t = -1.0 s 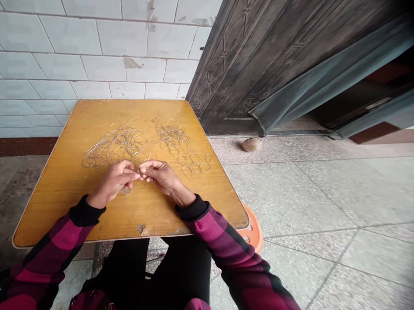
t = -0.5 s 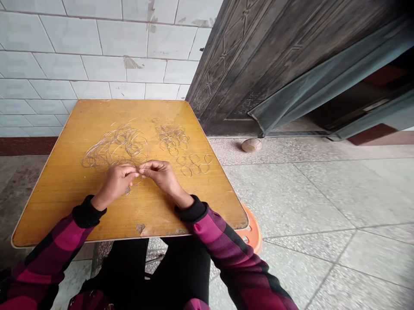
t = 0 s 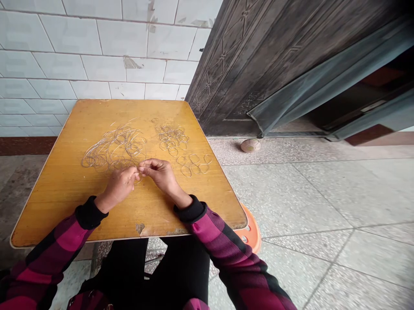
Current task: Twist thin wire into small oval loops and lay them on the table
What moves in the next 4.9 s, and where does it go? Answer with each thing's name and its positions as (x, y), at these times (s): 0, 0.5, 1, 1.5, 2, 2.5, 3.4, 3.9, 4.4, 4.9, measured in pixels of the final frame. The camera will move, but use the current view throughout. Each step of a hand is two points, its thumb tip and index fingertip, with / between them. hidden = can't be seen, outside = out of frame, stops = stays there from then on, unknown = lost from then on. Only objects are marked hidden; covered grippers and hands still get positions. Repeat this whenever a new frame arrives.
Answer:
thin wire piece: (138, 169) (136, 167) (138, 165) (138, 163) (140, 164) (137, 162) (134, 161) (133, 164) stops
left hand: (134, 175)/(138, 179) (136, 173)/(139, 179) (125, 169)/(131, 168) (126, 167)/(132, 166) (132, 160)/(133, 161) (137, 161)/(131, 161) (133, 159)/(129, 158) (131, 155)/(127, 158) (135, 157)/(133, 161) (135, 159)/(134, 163)
right hand: (139, 168)/(140, 167) (142, 172)/(134, 166) (147, 167)/(147, 171) (147, 165)/(145, 169) (146, 168)/(145, 171) (139, 162)/(141, 163) (137, 165)/(137, 167) (133, 169)/(134, 171) (137, 167)/(140, 169) (138, 165)/(142, 167)

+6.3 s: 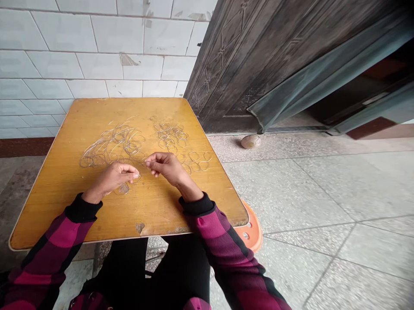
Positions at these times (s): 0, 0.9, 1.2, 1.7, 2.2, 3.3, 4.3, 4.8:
thin wire piece: (142, 167) (139, 169) (139, 171) (137, 171) (138, 173) (140, 171) (137, 170) (171, 145)
left hand: (139, 176)/(138, 177) (137, 169)/(137, 171) (139, 171)/(140, 172) (137, 171)/(136, 172) (137, 174)/(136, 176) (142, 177)/(141, 180) (133, 163)/(134, 163) (131, 161)/(132, 160)
right hand: (145, 164)/(147, 164) (142, 166)/(143, 170) (140, 168)/(143, 172) (138, 169)/(138, 169) (139, 170)/(139, 166) (136, 161)/(144, 168) (138, 165)/(141, 168) (176, 151)/(175, 155)

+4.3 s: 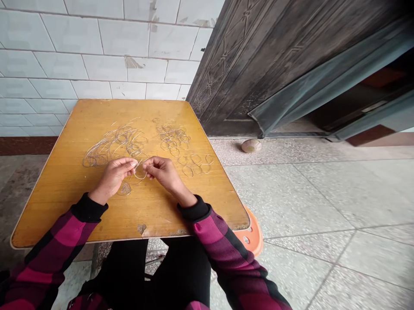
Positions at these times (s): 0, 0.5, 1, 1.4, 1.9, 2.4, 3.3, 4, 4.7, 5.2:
thin wire piece: (140, 171) (175, 147) (177, 170) (176, 174) stops
thin wire piece: hidden (134, 177) (134, 177) (134, 177) (134, 177) (133, 179) (130, 184) (140, 167) (136, 174) (136, 170)
tangled pile of loose wires: (115, 145) (115, 145) (115, 145) (115, 145) (115, 145) (115, 145) (104, 143) (80, 149) (80, 154) (80, 154)
left hand: (137, 163)/(137, 163) (135, 162)/(135, 160) (134, 164)/(135, 163) (124, 157)/(126, 156) (118, 165)/(121, 170) (131, 169)/(135, 164) (127, 155)/(128, 146) (106, 157)/(110, 154) (137, 168)/(141, 169) (133, 166)/(132, 173)
right hand: (141, 166)/(144, 169) (180, 153)/(178, 157) (179, 168)/(177, 170) (181, 167)/(178, 167) (134, 186)/(136, 189) (133, 191)/(136, 193) (138, 189)/(136, 190) (143, 163)/(146, 166) (135, 173)/(135, 175) (139, 168)/(140, 170)

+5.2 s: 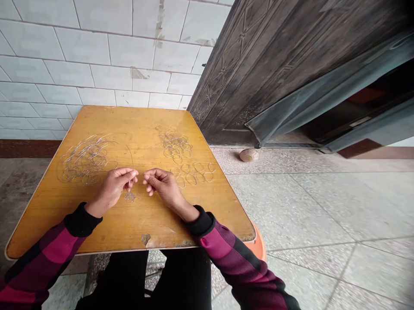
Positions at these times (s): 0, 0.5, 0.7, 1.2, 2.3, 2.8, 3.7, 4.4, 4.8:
thin wire piece: (140, 177) (137, 177) (139, 178) (140, 178) (140, 180) (138, 185) (141, 191) (148, 183) (156, 195)
left hand: (138, 173)/(137, 180) (134, 175)/(136, 176) (138, 175)/(138, 175) (139, 176)/(139, 178) (137, 176)/(138, 181) (138, 177)/(137, 184) (140, 186)/(135, 194) (146, 183)/(148, 187) (143, 180)/(140, 181)
right hand: (145, 175)/(145, 177) (141, 180)/(141, 181) (142, 179)/(144, 177) (143, 177)/(142, 177) (142, 179)/(144, 180) (140, 180)/(141, 183) (150, 181)/(147, 180) (146, 180)/(144, 178) (145, 185)/(139, 182)

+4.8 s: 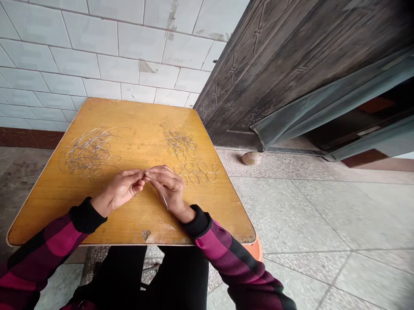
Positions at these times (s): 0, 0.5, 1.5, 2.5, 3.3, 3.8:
thin wire piece: (159, 191) (145, 194) (147, 185) (143, 181) (145, 183) (145, 179)
left hand: (146, 175)/(144, 175) (138, 173)/(135, 170) (145, 176)/(144, 184) (142, 178)/(143, 187) (144, 183)/(144, 190) (141, 177)/(141, 185)
right hand: (148, 179)/(142, 176) (144, 188)/(136, 186) (164, 183)/(155, 189) (156, 184)/(143, 172) (152, 187)/(148, 186) (149, 178)/(147, 180)

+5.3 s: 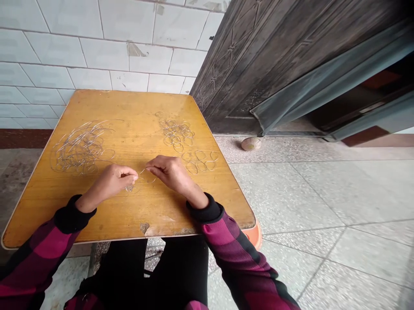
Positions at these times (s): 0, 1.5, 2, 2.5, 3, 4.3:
thin wire piece: (143, 173) (141, 178) (129, 162) (132, 164) (131, 171) (145, 190)
left hand: (136, 176)/(135, 182) (143, 182)/(138, 190) (124, 155)/(124, 158) (131, 160)/(133, 162) (131, 162)/(131, 169) (146, 182)/(141, 190)
right hand: (147, 168)/(145, 169) (143, 174)/(142, 178) (135, 171)/(136, 167) (136, 167)/(133, 165) (135, 169)/(133, 170) (135, 167)/(138, 170)

